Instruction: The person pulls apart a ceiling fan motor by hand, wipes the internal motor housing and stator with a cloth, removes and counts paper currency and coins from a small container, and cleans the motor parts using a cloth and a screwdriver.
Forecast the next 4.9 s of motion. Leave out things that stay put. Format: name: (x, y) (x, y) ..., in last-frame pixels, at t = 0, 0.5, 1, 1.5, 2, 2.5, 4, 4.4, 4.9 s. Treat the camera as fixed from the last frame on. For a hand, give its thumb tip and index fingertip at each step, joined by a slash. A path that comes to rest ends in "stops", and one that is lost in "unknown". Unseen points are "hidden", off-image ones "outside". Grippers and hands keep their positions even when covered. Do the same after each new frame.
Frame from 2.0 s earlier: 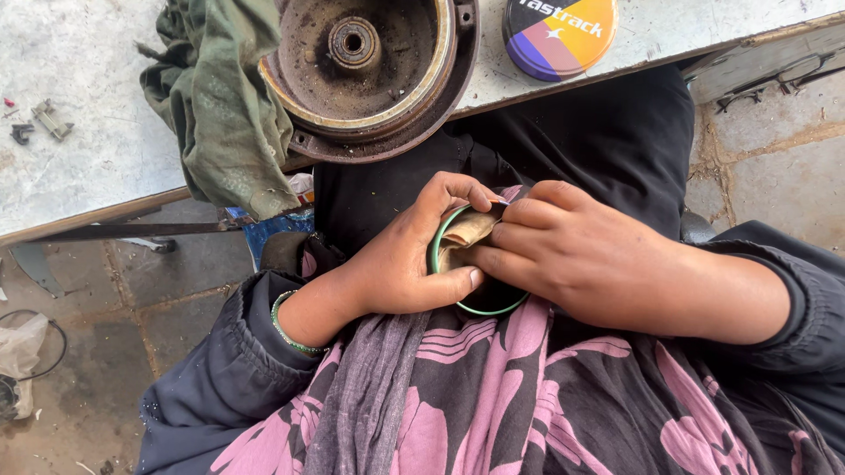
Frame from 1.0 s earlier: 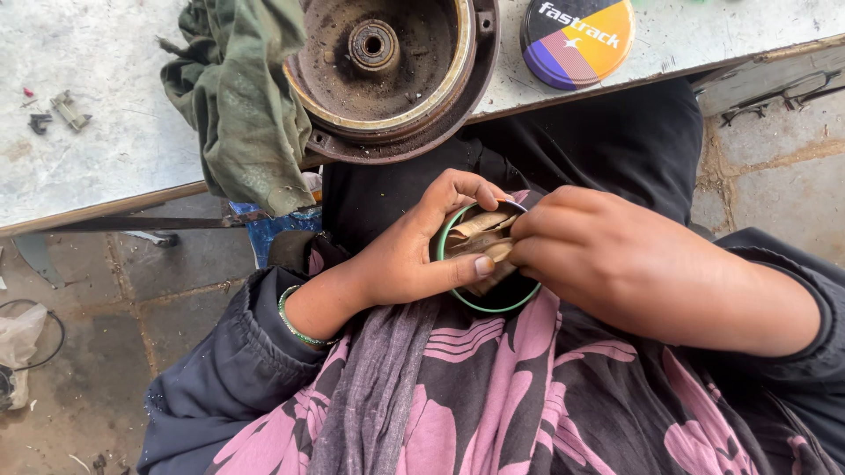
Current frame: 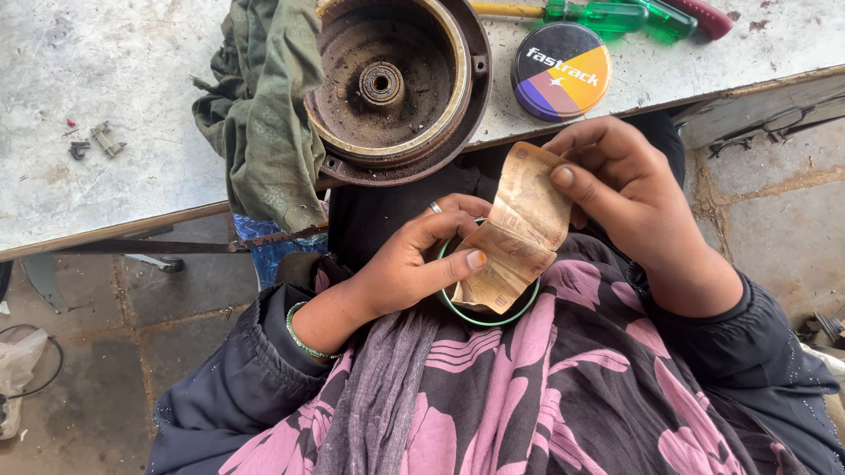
bunch of worn banknotes: (518, 227) (501, 260) (508, 248) (480, 207) (478, 208) (479, 209) (456, 210) stops
left hand: (478, 261)/(484, 251) (477, 257)/(486, 240) (488, 281)/(503, 217) (463, 223)/(486, 207) (457, 221)/(483, 210) (462, 222)/(487, 206) (440, 208)/(467, 177) (445, 212)/(467, 172) (436, 222)/(468, 177)
right hand: (561, 174)/(553, 152) (523, 309)/(505, 218) (521, 240)/(522, 211) (484, 301)/(462, 264) (544, 270)/(545, 250) (601, 208)/(587, 201) (495, 279)/(487, 248) (722, 211)/(715, 194) (487, 264)/(473, 234)

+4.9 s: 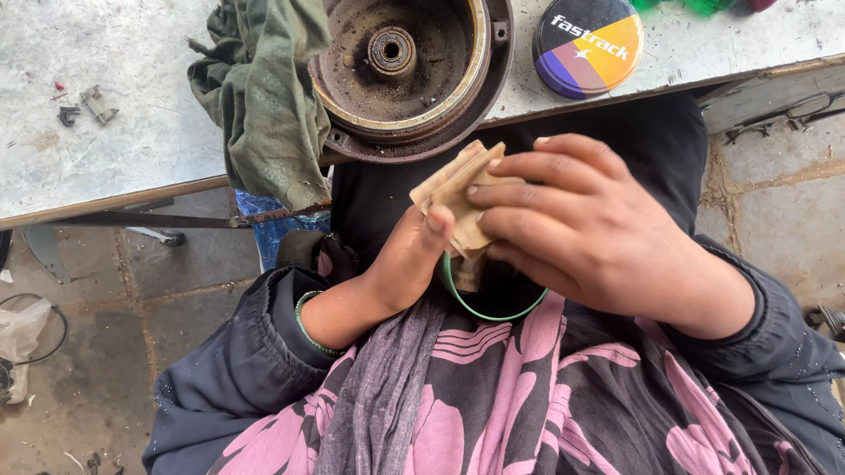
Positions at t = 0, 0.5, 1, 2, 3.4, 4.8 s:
left hand: (445, 206)/(479, 160) (445, 196)/(485, 184) (454, 198)/(489, 180) (444, 202)/(482, 189) (441, 189)/(481, 169) (438, 190)/(477, 171)
right hand: (499, 251)/(486, 219) (513, 288)/(475, 263) (586, 285)/(579, 263) (493, 268)/(480, 199) (500, 282)/(467, 260) (555, 198)/(553, 178)

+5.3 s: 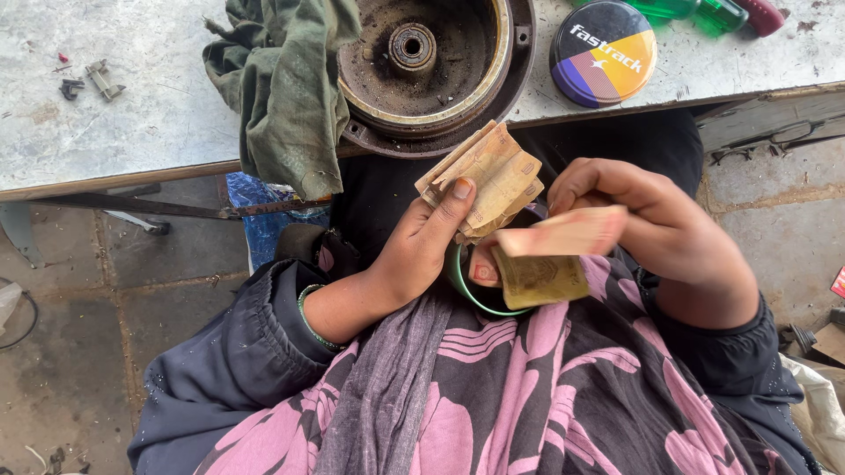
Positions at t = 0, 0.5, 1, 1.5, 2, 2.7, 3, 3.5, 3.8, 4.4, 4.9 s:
bunch of worn banknotes: (482, 179) (484, 180) (482, 178) (482, 187) (502, 198) (497, 213) (490, 190) (500, 206) (495, 204) (486, 194) (484, 196)
reddish banknote: (560, 235) (505, 260) (553, 253) (533, 212) (517, 206) (507, 255) (505, 238) (512, 249) (507, 246) (498, 234) (496, 235)
yellow-green banknote: (541, 278) (515, 277) (515, 277) (515, 277) (525, 292) (502, 198) (495, 176) (508, 193) (501, 190) (497, 179) (495, 181)
left hand: (462, 188)/(501, 180) (465, 188)/(504, 182) (463, 186)/(500, 171) (476, 205)/(508, 171) (481, 200)/(512, 184) (480, 199)/(505, 159) (469, 183)/(509, 177) (480, 201)/(515, 197) (477, 200)/(509, 182) (469, 191)/(501, 186) (467, 192)/(499, 186)
right hand: (583, 212)/(563, 212) (568, 276)/(563, 225) (603, 238)/(594, 225) (556, 171)/(553, 148) (529, 299)/(541, 264) (568, 250)/(588, 201) (529, 314)/(511, 290) (520, 300)/(486, 271) (531, 301)/(511, 273) (566, 266)/(549, 253) (570, 253)/(524, 244)

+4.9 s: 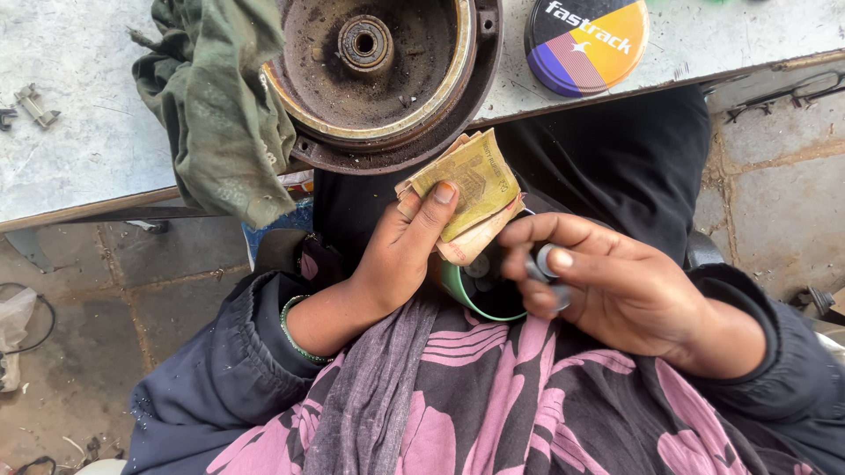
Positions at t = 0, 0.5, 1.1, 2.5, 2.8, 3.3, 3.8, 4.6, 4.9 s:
handful of silver coins: (547, 270) (533, 269) (529, 254) (547, 275) (549, 276) (551, 278) (543, 288) (545, 269) (545, 272)
right hand: (554, 255)/(506, 245) (555, 283)/(511, 235) (544, 251)/(495, 233) (565, 270)/(499, 234) (563, 267)/(480, 229) (572, 232)/(483, 231) (548, 270)/(489, 234) (562, 245)/(500, 217) (557, 251)/(501, 216)

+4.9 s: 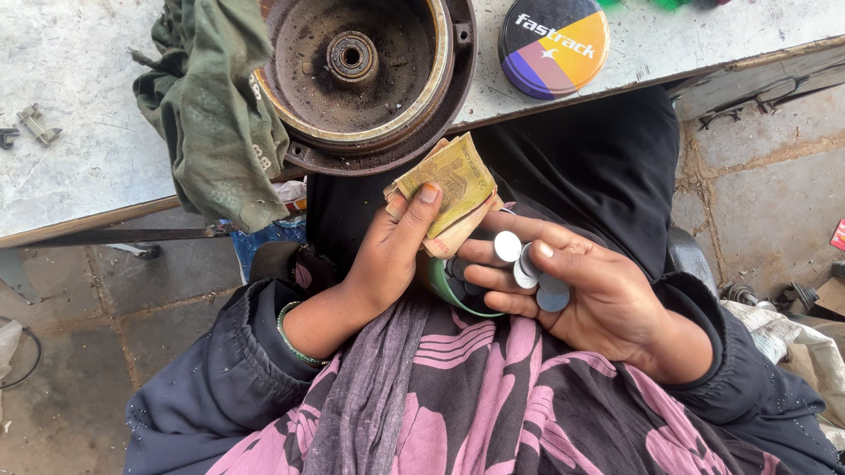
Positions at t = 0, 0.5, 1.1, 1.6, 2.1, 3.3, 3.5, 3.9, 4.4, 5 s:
reddish banknote: (459, 230) (461, 230) (455, 230) (451, 233) (450, 233) (457, 234) (459, 234) (459, 241) (459, 242) (447, 243)
handful of silver coins: (531, 269) (533, 270) (544, 260) (550, 259) (551, 260) (556, 262) (597, 268) (602, 265) (610, 260) (620, 253)
left hand: (428, 189)/(467, 182) (431, 190)/(472, 190) (425, 190)/(447, 155) (422, 192)/(457, 172) (422, 194)/(456, 174) (427, 196)/(457, 177) (427, 196)/(457, 172) (424, 197)/(453, 165) (428, 201)/(452, 173) (421, 194)/(453, 165)
right hand: (541, 248)/(487, 217) (551, 251)/(488, 221) (579, 301)/(496, 203) (593, 304)/(501, 202) (587, 288)/(503, 203) (585, 219)/(536, 228) (621, 216)/(610, 269) (521, 290)/(496, 259) (472, 277)/(476, 272) (587, 293)/(582, 278)

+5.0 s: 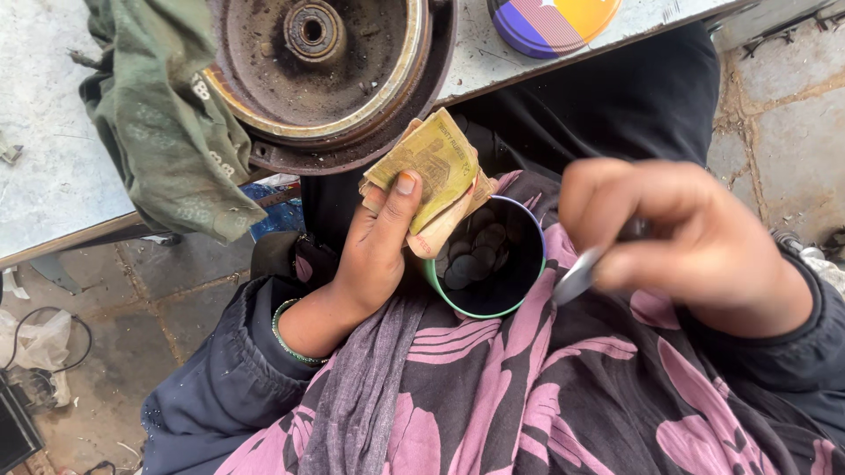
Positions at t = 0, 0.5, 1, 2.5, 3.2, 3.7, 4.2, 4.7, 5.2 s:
bunch of worn banknotes: (428, 178) (435, 186) (433, 193) (440, 179) (446, 176) (444, 175) stops
reddish banknote: (442, 227) (448, 235) (442, 241) (457, 228) (465, 222) (461, 224) (450, 224) stops
yellow-green banknote: (428, 165) (436, 172) (431, 180) (443, 166) (449, 163) (446, 163) stops
handful of silver coins: (631, 231) (564, 280) hidden hidden hidden hidden (611, 199) (598, 187) hidden
left hand: (408, 175)/(444, 139) (413, 179)/(453, 145) (414, 185)/(443, 140) (418, 178)/(448, 123) (428, 174)/(455, 129) (421, 175)/(450, 125) (414, 176)/(458, 144) (413, 176)/(455, 142) (416, 176)/(459, 165)
right hand: (593, 279)/(588, 262) (542, 310)/(539, 308) (641, 196)/(619, 190) (603, 211)/(593, 217) (477, 262)/(476, 251) (528, 271)/(524, 268) (632, 166)/(619, 183) (621, 157)/(603, 161) (508, 266)/(500, 243)

